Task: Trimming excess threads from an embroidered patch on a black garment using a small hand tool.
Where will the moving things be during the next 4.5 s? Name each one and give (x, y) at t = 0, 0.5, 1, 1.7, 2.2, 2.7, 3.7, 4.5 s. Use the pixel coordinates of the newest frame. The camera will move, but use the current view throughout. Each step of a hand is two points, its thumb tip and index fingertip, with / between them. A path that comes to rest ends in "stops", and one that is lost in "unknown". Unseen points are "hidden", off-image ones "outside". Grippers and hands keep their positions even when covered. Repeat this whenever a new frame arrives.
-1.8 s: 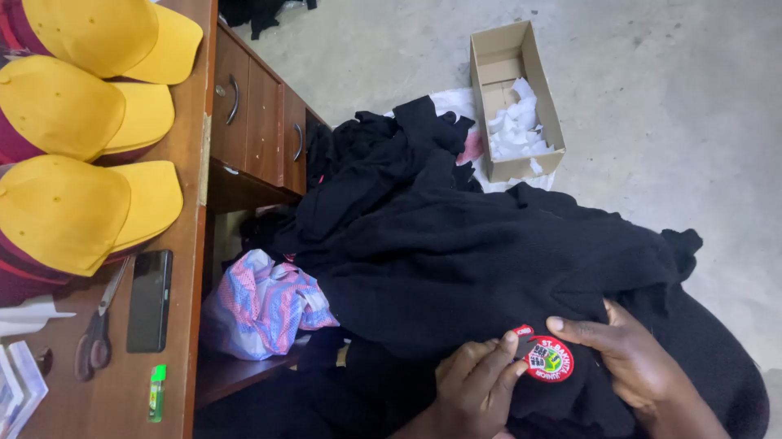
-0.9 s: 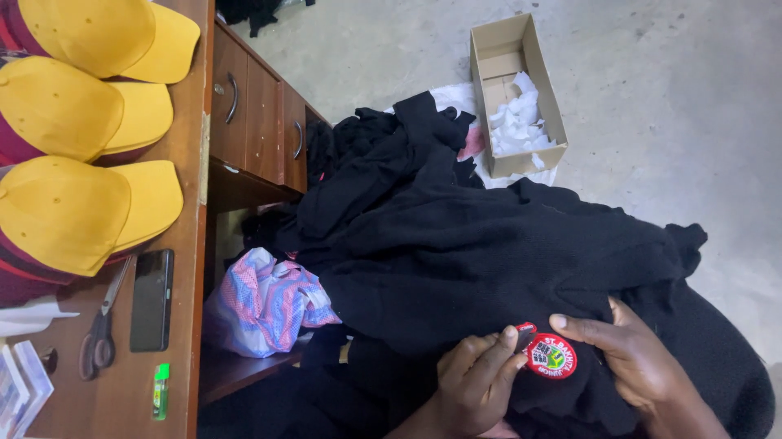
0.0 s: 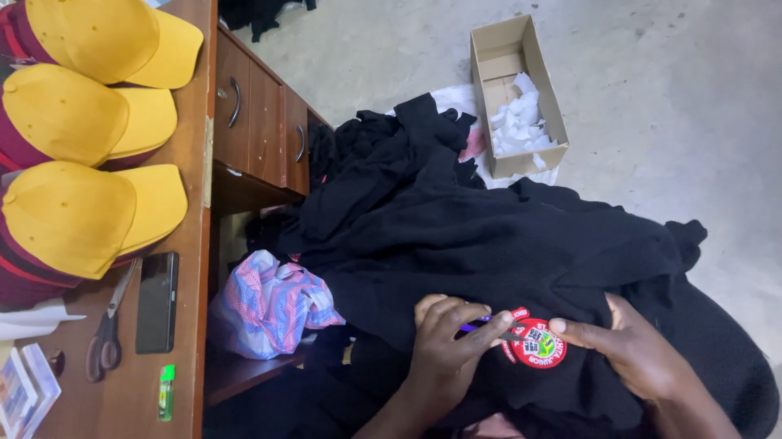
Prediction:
purple thread snips: (485, 327) (487, 319) (488, 318) (491, 314) (494, 346) (503, 380) (512, 383) (512, 372)
left hand: (501, 332)/(508, 318) (500, 326)/(511, 322) (496, 331)/(506, 316) (508, 316)/(520, 307) (519, 355)/(513, 329) (522, 381)/(506, 359) (538, 381)/(519, 359) (532, 372)/(519, 353)
right hand: (550, 322)/(533, 292) (551, 327)/(532, 294) (550, 331)/(535, 296) (553, 319)/(550, 281) (545, 319)/(536, 294) (541, 327)/(552, 327) stops

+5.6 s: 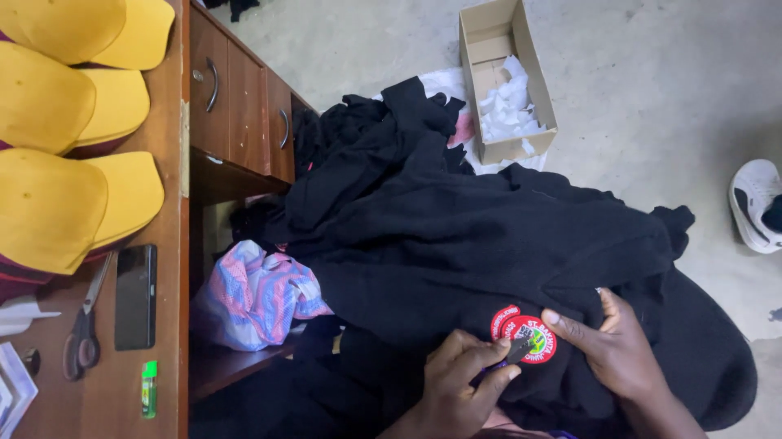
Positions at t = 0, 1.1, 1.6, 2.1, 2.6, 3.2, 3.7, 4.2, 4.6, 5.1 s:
purple thread snips: (501, 360) (502, 362) (502, 361) (501, 359) (503, 359) (503, 363) (507, 360) (503, 356) (505, 353) (480, 346)
left hand: (516, 366)/(507, 345) (519, 368)/(510, 345) (520, 364)/(515, 347) (520, 361)/(506, 342) (516, 363)/(507, 344) (518, 367)/(511, 346) (523, 366)/(513, 343) (518, 360)/(508, 339) (516, 357)/(511, 339) (499, 352)/(489, 325)
right hand: (544, 317)/(541, 295) (541, 315)/(540, 306) (542, 314)/(540, 300) (542, 315)/(539, 305) (541, 317)/(540, 306) (540, 318)/(541, 309) (539, 317)/(539, 304) (540, 317)/(543, 310) (541, 319)/(550, 323) (547, 316)/(537, 294)

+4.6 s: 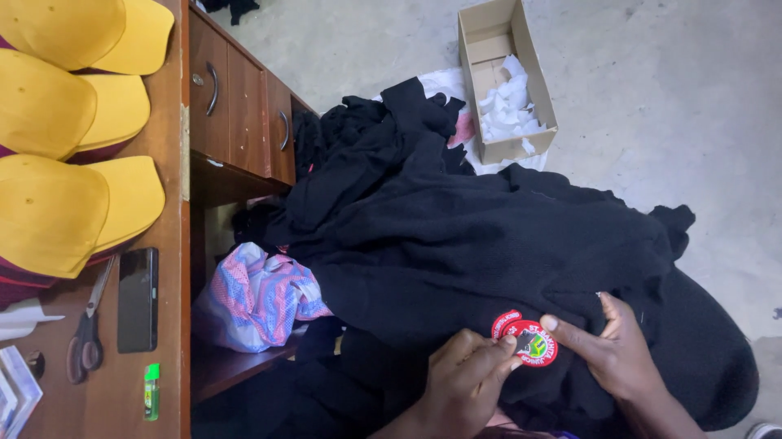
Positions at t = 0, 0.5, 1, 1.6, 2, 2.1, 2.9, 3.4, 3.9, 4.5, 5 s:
purple thread snips: (506, 355) (480, 348) (474, 338) (477, 335) (476, 330) (478, 331) (482, 335) stops
left hand: (517, 358)/(512, 340) (500, 353)/(489, 326) (492, 350)/(494, 331) (492, 350)/(498, 335) (491, 340)/(494, 327) (491, 338)/(497, 330) (494, 342)/(502, 333) (491, 339)/(502, 333) (487, 338)/(505, 333) (494, 342)/(506, 334) (498, 346)/(500, 333)
right hand: (541, 320)/(551, 324) (548, 318)/(538, 295) (559, 313)/(541, 293) (561, 315)/(543, 283) (561, 318)/(552, 299) (558, 319)/(543, 291) (558, 317)/(544, 285) (549, 321)/(537, 296) (543, 319)/(537, 304) stops

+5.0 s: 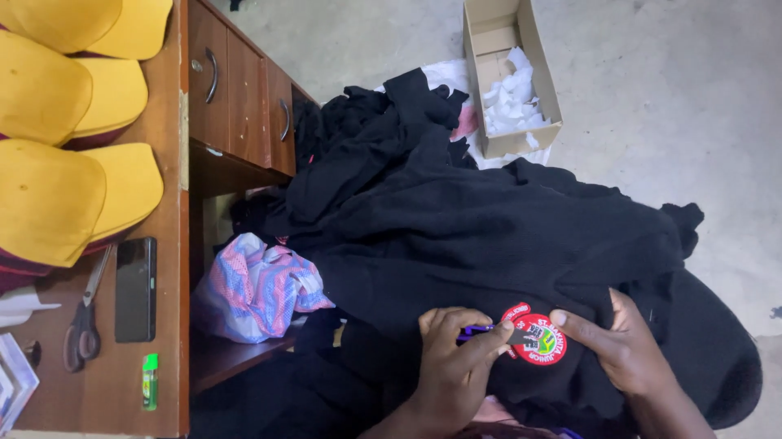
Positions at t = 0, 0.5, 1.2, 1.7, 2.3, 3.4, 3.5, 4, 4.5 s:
black sweater with red embroidered patch: (519, 279) (519, 279) (509, 293) (507, 283) (513, 279) (498, 268) (501, 268) stops
purple thread snips: (490, 332) (494, 332) (493, 368) outside (395, 350) (505, 390) (499, 389) (494, 371) (493, 368)
left hand: (506, 341)/(510, 328) (509, 338)/(513, 329) (507, 375)/(526, 362) outside (411, 333)/(401, 290) (533, 405)/(513, 334) (516, 404)/(503, 334) (509, 366)/(491, 338) (510, 360)/(490, 332)
right hand: (551, 317)/(546, 303) (552, 314)/(546, 292) (573, 401)/(547, 319) (566, 329)/(556, 311) (557, 348)/(556, 315) (553, 332)/(539, 314) (547, 332)/(538, 314) (559, 332)/(547, 316) (548, 337)/(547, 316)

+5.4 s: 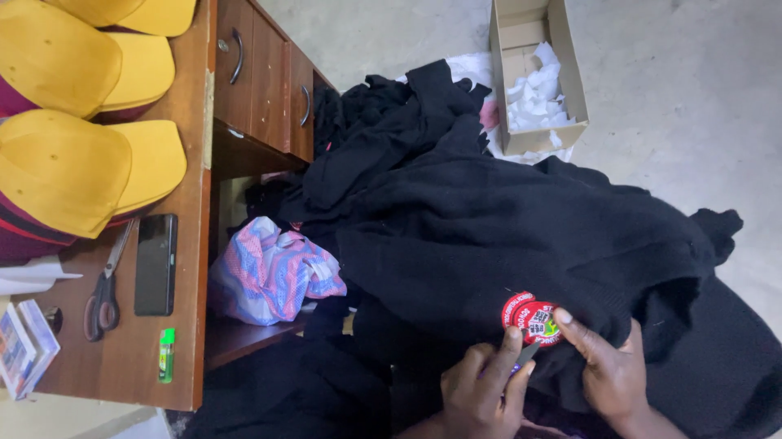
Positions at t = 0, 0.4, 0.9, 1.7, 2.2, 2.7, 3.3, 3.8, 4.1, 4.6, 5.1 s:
purple thread snips: (516, 365) (509, 355) (507, 352) (500, 353) (499, 347) (510, 349) (509, 349) (488, 331) (490, 334) (530, 354) (525, 363)
left hand: (532, 363)/(515, 331) (520, 351)/(519, 330) (517, 350)/(513, 328) (513, 362)/(516, 336) (505, 358)/(519, 342) (513, 356)/(525, 336) (515, 353)/(529, 336) (501, 336)/(503, 305) (503, 337)/(505, 308) (549, 353)/(544, 325) (546, 361)/(532, 330)
right hand: (572, 335)/(563, 316) (576, 335)/(566, 317) (585, 340)/(569, 321) (545, 319)/(567, 340) (546, 320)/(569, 343) (548, 321)/(578, 347) (548, 323)/(554, 340) (570, 338)/(554, 309) (572, 331)/(549, 301) (575, 316)/(566, 309) (566, 312)/(576, 320)

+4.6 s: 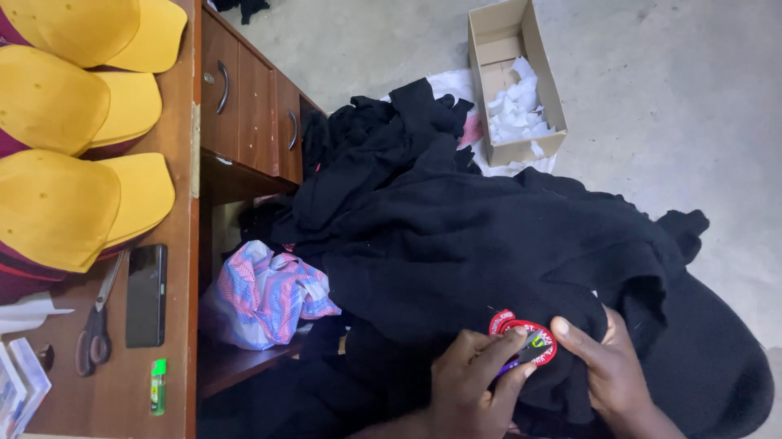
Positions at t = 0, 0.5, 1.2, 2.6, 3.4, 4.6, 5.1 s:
purple thread snips: (512, 363) (507, 373) (510, 371) (491, 360) (499, 362) (498, 364) (298, 294)
left hand: (530, 361)/(522, 334) (527, 369)/(512, 340) (529, 369)/(515, 337) (510, 362)/(501, 337) (519, 370)/(521, 350) (518, 367)/(521, 352) (311, 281)/(303, 265)
right hand: (556, 323)/(548, 316) (548, 319)/(557, 327) (548, 320)/(559, 341) (549, 317)/(555, 322) (545, 319)/(547, 322) (543, 323)/(549, 333) unknown

